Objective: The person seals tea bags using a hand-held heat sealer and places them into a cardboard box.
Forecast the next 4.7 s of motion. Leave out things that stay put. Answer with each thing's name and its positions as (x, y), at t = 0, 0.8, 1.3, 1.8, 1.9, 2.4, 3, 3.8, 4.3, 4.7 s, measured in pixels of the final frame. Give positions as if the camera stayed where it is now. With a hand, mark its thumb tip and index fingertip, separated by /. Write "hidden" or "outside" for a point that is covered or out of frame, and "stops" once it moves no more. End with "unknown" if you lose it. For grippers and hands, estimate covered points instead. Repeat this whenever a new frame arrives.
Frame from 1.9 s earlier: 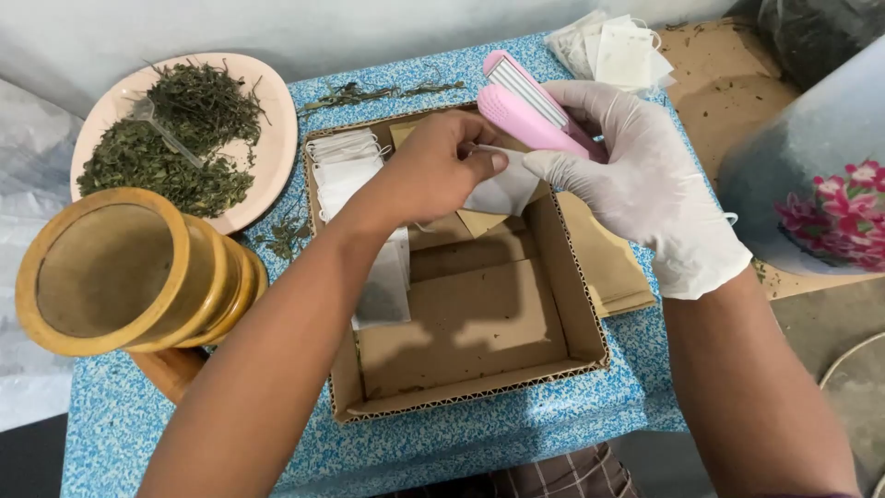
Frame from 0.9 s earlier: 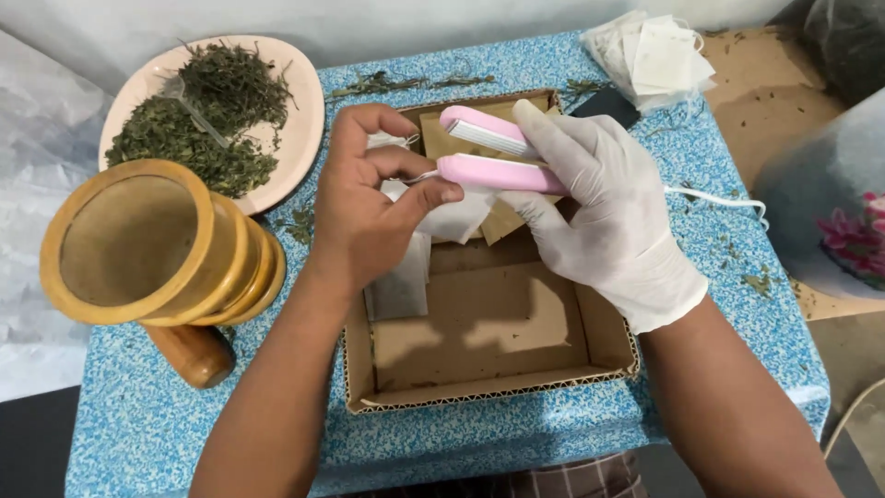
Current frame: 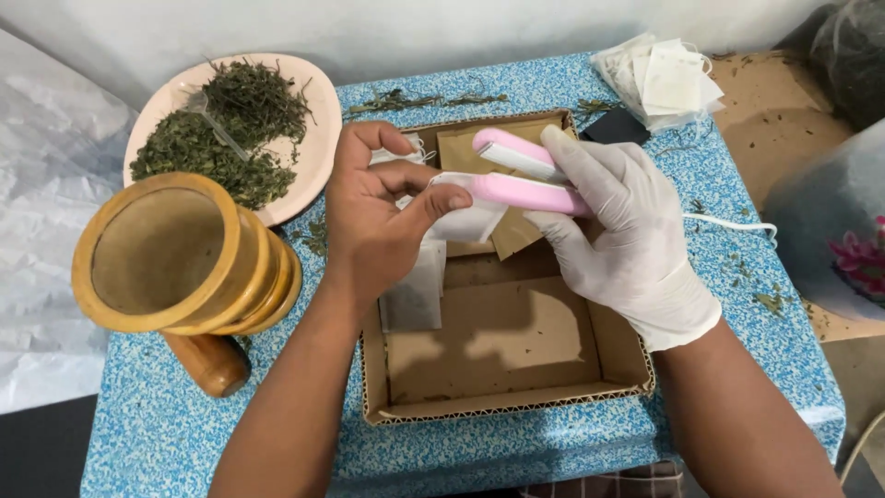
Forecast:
pink hand-held heat sealer: (539, 178) (535, 190) (539, 187) (543, 190) (542, 188) (540, 197) (534, 191) (516, 185) stops
left hand: (466, 191)/(405, 154) (482, 219)/(440, 160) (483, 210)/(452, 157) (484, 206)/(454, 154) (485, 210)/(454, 157) (475, 201)/(449, 151) (480, 207)/(449, 156) (482, 211)/(451, 167) stops
right hand: (531, 205)/(554, 136) (528, 208)/(544, 154) (533, 207)/(552, 151) (535, 213)/(551, 154) (537, 211)/(550, 152) (535, 217)/(546, 161) (528, 216)/(541, 155) (518, 208)/(525, 141) (516, 208)/(522, 147) (510, 209)/(517, 153)

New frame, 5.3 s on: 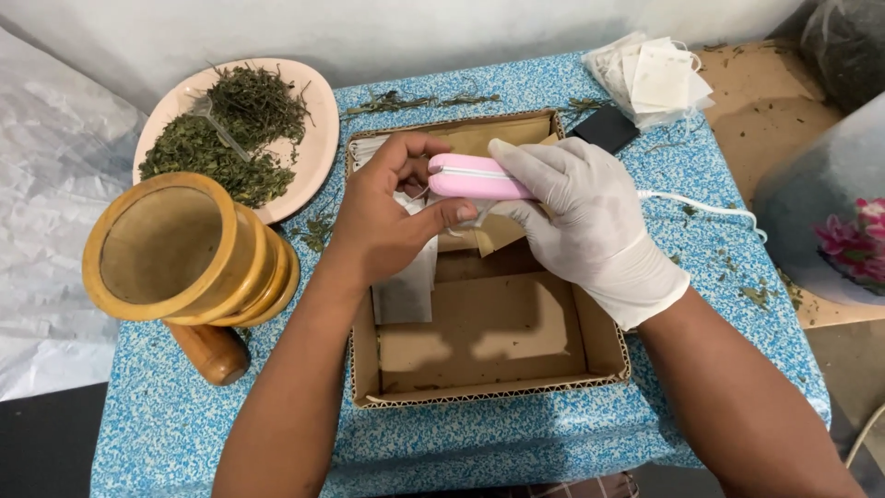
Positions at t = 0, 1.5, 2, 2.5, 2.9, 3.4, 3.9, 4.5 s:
left hand: (471, 209)/(449, 155) (462, 209)/(453, 167) (459, 206)/(453, 172) (459, 207)/(453, 174) (461, 206)/(451, 174) (462, 207)/(452, 171) (463, 210)/(455, 178) (460, 205)/(452, 171)
right hand: (491, 201)/(495, 144) (486, 215)/(499, 159) (488, 208)/(504, 160) (490, 208)/(504, 158) (494, 202)/(509, 136) (493, 209)/(504, 153) (491, 216)/(506, 170) (510, 189)/(528, 152)

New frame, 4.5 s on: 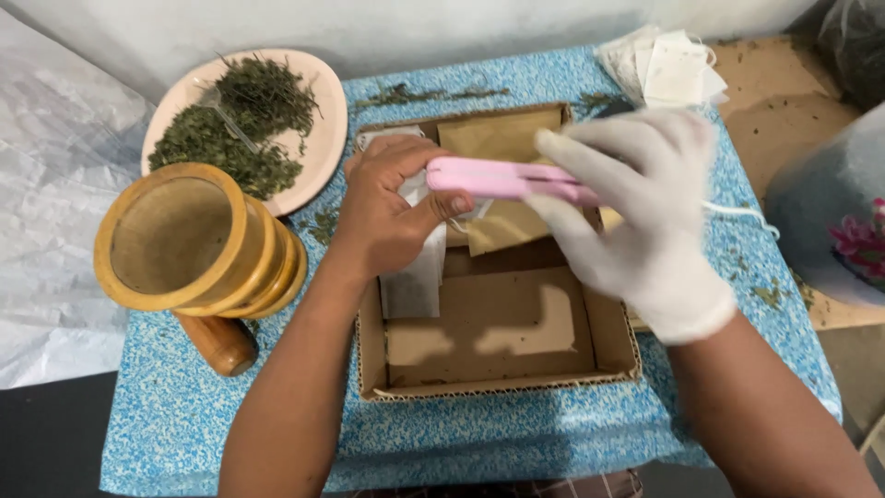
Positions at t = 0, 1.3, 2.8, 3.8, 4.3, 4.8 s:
left hand: (470, 199)/(461, 164) (470, 197)/(460, 166) (469, 196)/(446, 145) (465, 188)/(454, 155) stops
right hand: (522, 183)/(542, 145) (490, 198)/(497, 145) (489, 201)/(497, 144) (484, 195)/(499, 145) stops

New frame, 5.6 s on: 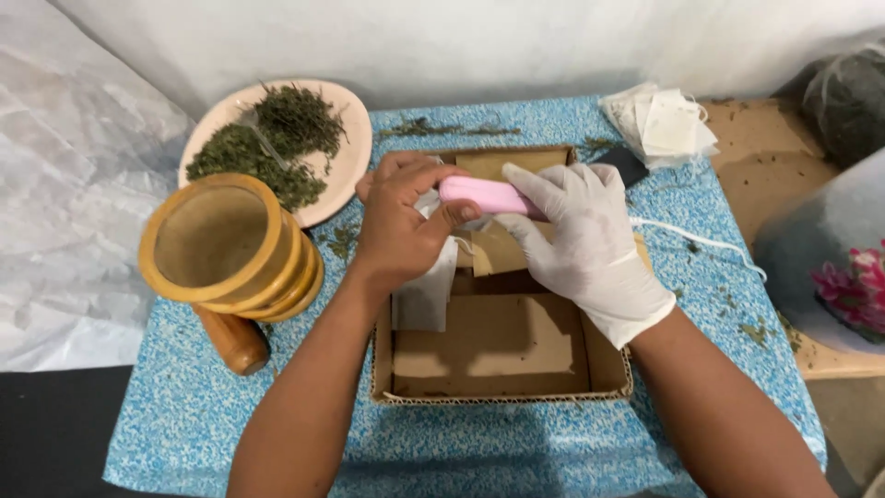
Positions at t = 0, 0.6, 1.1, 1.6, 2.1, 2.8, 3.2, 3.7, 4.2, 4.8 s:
left hand: (479, 208)/(463, 180) (476, 205)/(464, 182) (469, 197)/(457, 178) (467, 195)/(455, 177) (473, 206)/(459, 183) (472, 208)/(460, 183) (473, 209)/(461, 192) (472, 209)/(454, 202) stops
right hand: (496, 219)/(506, 174) (500, 215)/(504, 169) (500, 214)/(511, 160) (501, 210)/(505, 166) (497, 214)/(510, 177) (498, 214)/(510, 179) (507, 214)/(521, 193) stops

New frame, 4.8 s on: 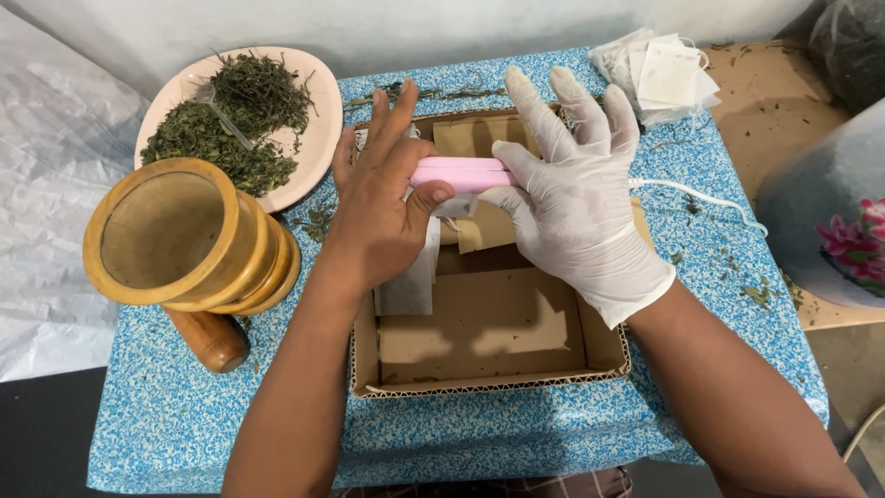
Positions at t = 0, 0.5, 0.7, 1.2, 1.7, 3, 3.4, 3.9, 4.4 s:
left hand: (450, 182)/(433, 174) (456, 186)/(444, 167) (453, 190)/(445, 161) (450, 190)/(442, 175) (450, 192)/(446, 174) stops
right hand: (481, 187)/(502, 166) (484, 189)/(511, 169) (481, 186)/(507, 168) (477, 192)/(488, 153) (488, 189)/(497, 164) (504, 190)/(504, 155) (503, 193)/(504, 144) (504, 193)/(503, 141) (502, 188)/(510, 160)

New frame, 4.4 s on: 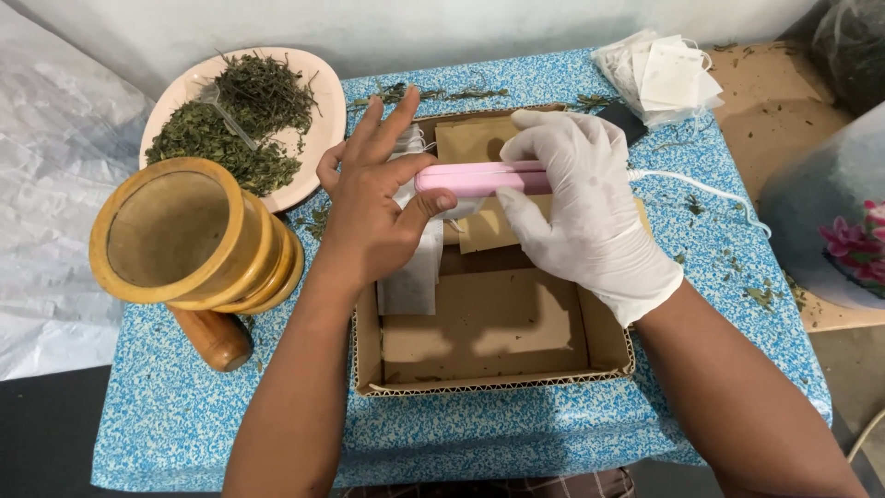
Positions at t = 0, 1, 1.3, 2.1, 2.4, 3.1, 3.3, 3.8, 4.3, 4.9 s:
pink hand-held heat sealer: (494, 180) (495, 180) (494, 180) (494, 182) (489, 183) (490, 182) (490, 181) (493, 179) (514, 170) (503, 184)
white tea bag with string: (462, 208) (463, 209) (463, 207) (463, 209) (461, 210) (468, 210) (468, 211) (470, 209) (480, 199) (470, 212)
left hand: (456, 192)/(452, 178) (456, 193)/(451, 174) (456, 195)/(451, 175) (456, 197)/(451, 176) (455, 196)/(450, 175) (466, 211)/(438, 137) (467, 213)/(440, 139) (464, 211)/(451, 159) (464, 206)/(448, 148) (472, 223)/(449, 147)
right hand: (504, 189)/(512, 161) (515, 190)/(514, 136) (505, 191)/(501, 160) (493, 193)/(504, 156) (486, 195)/(492, 158) (489, 192)/(499, 156) (490, 191)/(501, 157) (492, 190)/(502, 154) (513, 179)/(524, 144) (502, 194)/(507, 158)

